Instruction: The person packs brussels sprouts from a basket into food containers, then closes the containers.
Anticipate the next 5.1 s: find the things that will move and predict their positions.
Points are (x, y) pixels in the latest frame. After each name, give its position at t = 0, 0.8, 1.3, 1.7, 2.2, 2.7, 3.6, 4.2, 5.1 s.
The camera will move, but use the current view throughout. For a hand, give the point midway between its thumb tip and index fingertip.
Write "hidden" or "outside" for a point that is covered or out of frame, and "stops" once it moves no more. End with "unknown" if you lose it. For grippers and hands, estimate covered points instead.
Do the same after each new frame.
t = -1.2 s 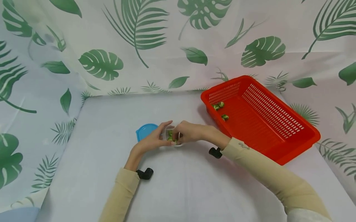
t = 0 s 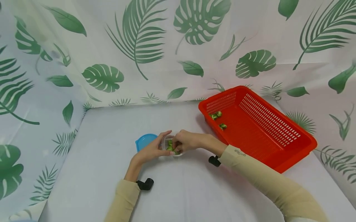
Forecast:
right hand: (181, 150) (180, 150) (182, 139) (190, 131) (204, 117) (216, 114) (224, 114) (227, 113) (223, 112)

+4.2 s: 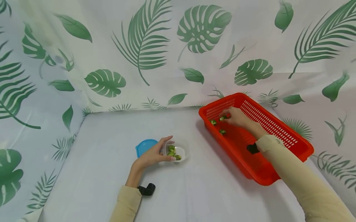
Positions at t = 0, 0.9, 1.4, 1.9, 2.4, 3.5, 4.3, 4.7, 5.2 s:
brussels sprout: (222, 118) (219, 116) (206, 120) (196, 127) (186, 133) (180, 148) (180, 151) hidden hidden
right hand: (227, 118) (223, 117) (211, 121) (201, 128) (191, 136) (185, 150) (186, 156) stops

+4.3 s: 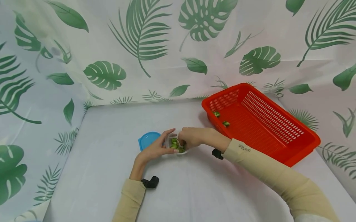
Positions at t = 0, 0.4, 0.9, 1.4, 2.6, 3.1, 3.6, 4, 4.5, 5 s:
right hand: (189, 149) (190, 149) (191, 150) (187, 147) (214, 116) (228, 118) (231, 122) (229, 124) (228, 123) (228, 119)

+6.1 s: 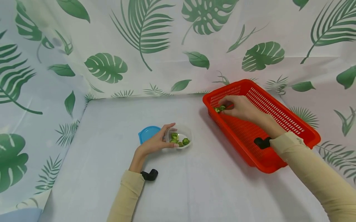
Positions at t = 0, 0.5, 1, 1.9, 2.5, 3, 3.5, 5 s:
brussels sprout: (222, 108) (220, 107) (216, 106) (203, 109) (191, 117) (187, 122) (183, 126) (177, 135)
right hand: (226, 109) (225, 108) (221, 107) (208, 109) (195, 119) (191, 124) (188, 127) (183, 135)

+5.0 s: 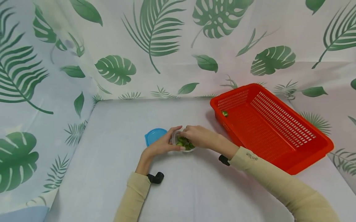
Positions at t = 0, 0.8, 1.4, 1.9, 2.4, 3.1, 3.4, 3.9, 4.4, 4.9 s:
right hand: (190, 138) (192, 138) (191, 139) (193, 140) (196, 138) (211, 125) (222, 115) (233, 119) (236, 125) (236, 125)

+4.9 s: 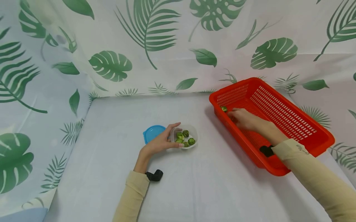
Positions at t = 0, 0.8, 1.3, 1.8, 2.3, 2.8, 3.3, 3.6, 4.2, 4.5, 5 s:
brussels sprout: hidden (229, 115) (228, 113) (229, 111) (229, 105) (224, 104) (218, 107) (212, 110) (202, 118) (198, 122) (193, 126)
right hand: (236, 121) (233, 116) (234, 113) (235, 111) (233, 107) (229, 104) (222, 107) (218, 110) (208, 118) (204, 122) (199, 126)

